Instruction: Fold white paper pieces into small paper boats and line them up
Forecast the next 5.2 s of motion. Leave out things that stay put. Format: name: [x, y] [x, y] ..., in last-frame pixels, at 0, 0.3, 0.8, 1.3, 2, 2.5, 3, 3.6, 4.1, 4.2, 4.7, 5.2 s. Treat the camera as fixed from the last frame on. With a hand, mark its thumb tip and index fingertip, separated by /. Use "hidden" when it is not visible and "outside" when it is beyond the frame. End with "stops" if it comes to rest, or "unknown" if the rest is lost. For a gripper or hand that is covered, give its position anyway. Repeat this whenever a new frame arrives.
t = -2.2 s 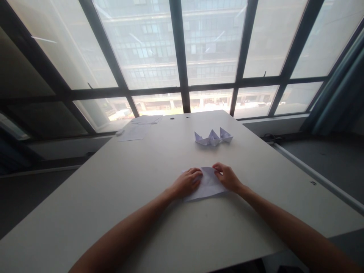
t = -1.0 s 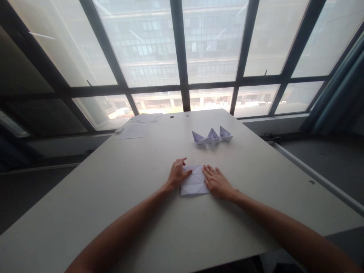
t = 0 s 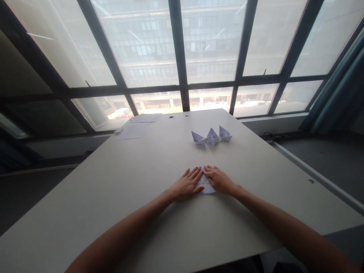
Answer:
white paper sheet folded into a boat: [205, 183] [205, 184] [204, 181] [205, 183] [205, 183] [203, 170] [204, 179] [200, 178] [200, 177] [201, 180] [205, 185] [203, 174]
left hand: [204, 188]/[205, 171] [206, 194]/[206, 173] [204, 190]/[209, 182] [195, 178]/[204, 175] [205, 198]/[207, 172] [196, 170]/[195, 173] [199, 175]/[201, 164] [199, 184]/[195, 167] [191, 172]/[193, 163] [194, 172]/[196, 165] [201, 176]/[201, 167] [207, 179]/[204, 179]
right hand: [209, 178]/[201, 170] [207, 177]/[201, 170] [208, 179]/[202, 175] [211, 176]/[206, 174] [207, 196]/[202, 171] [214, 169]/[212, 170] [210, 171]/[210, 171] [206, 182]/[206, 169] [209, 178]/[210, 176] [209, 175]/[211, 180] [210, 181]/[208, 180] [203, 174]/[206, 176]

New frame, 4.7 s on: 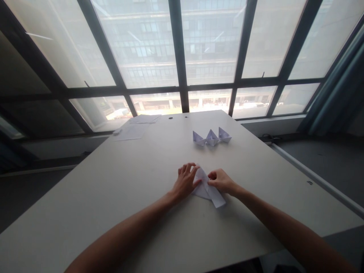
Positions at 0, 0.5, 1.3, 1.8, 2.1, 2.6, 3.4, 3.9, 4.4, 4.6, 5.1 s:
white paper sheet folded into a boat: [205, 187] [203, 176] [203, 175] [201, 170] [202, 170] [201, 169] [199, 169] [204, 169] [204, 187] [204, 185] [203, 189]
left hand: [200, 178]/[200, 168] [207, 181]/[203, 181] [196, 174]/[199, 174] [191, 167]/[195, 165] [200, 174]/[200, 169] [203, 177]/[201, 174] [200, 175]/[195, 167] [194, 170]/[198, 170] [204, 182]/[201, 177] [200, 175]/[199, 177] [201, 176]/[199, 168]
right hand: [209, 183]/[208, 182] [203, 176]/[206, 178] [210, 172]/[211, 173] [214, 168]/[206, 165] [208, 170]/[208, 162] [204, 176]/[211, 158] [203, 176]/[212, 157] [209, 171]/[209, 171] [206, 179]/[205, 178] [207, 178]/[204, 178] [207, 181]/[200, 175]

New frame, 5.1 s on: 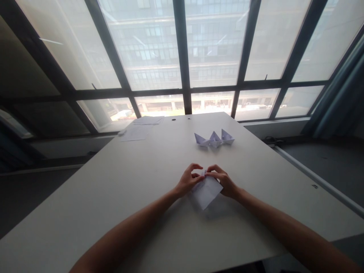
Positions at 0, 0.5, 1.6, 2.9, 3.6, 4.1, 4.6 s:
white paper sheet folded into a boat: [206, 190] [206, 194] [205, 189] [205, 183] [204, 183] [207, 181] [205, 169]
left hand: [205, 177]/[203, 169] [209, 187]/[206, 169] [200, 179]/[201, 181] [198, 181]/[203, 183] [199, 187]/[205, 174] [202, 184]/[201, 172] [197, 171]/[198, 169]
right hand: [210, 182]/[204, 176] [205, 179]/[204, 170] [208, 180]/[205, 180] [209, 192]/[203, 180] [207, 192]/[199, 182] [213, 185]/[213, 173] [214, 170]/[215, 172]

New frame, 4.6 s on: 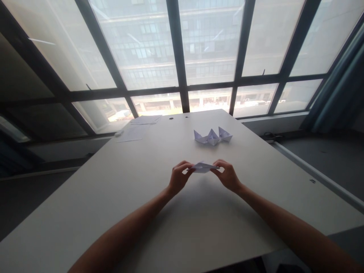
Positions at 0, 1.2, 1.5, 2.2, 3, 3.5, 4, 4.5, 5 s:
white paper sheet folded into a boat: [203, 168] [203, 173] [202, 173] [202, 172] [201, 173] [203, 180] [203, 186] [203, 183] [201, 164]
left hand: [195, 170]/[196, 168] [203, 184]/[204, 168] [199, 185]/[200, 170] [196, 176]/[201, 171] [202, 176]/[199, 163] [205, 176]/[203, 182] [204, 177]/[202, 185] [198, 169]/[199, 179] [183, 159]/[188, 160]
right hand: [211, 168]/[213, 170] [204, 183]/[204, 168] [207, 186]/[205, 170] [206, 176]/[204, 169] [206, 176]/[203, 164] [204, 175]/[208, 183] [204, 177]/[211, 182] [209, 171]/[215, 180] [216, 161]/[215, 164]

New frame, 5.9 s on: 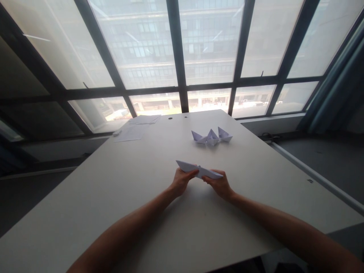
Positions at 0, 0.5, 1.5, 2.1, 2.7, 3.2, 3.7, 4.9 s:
white paper sheet folded into a boat: [199, 171] [190, 171] [199, 173] [202, 180] [199, 175] [184, 142] [184, 140] [187, 141]
left hand: [198, 171]/[196, 166] [184, 160]/[184, 161] [200, 172]/[201, 171] [202, 176]/[201, 179] [196, 174]/[195, 178] [184, 146]/[181, 147] [185, 142]/[180, 143] [177, 137]/[174, 136]
right hand: [204, 175]/[206, 179] [201, 185]/[205, 192] [205, 176]/[212, 184] [206, 175]/[209, 182] [203, 175]/[206, 179] [202, 163]/[203, 170] [206, 141]/[205, 138] [213, 130]/[211, 134]

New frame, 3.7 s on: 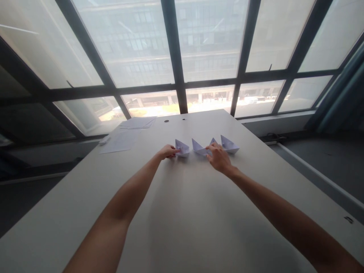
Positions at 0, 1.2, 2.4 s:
white paper boat: [214, 144] [212, 150] [234, 154]
left hand: [182, 152]/[177, 153] [172, 148]/[170, 146] [277, 244]/[289, 226]
right hand: [207, 155]/[206, 150] [216, 143]/[214, 147] outside

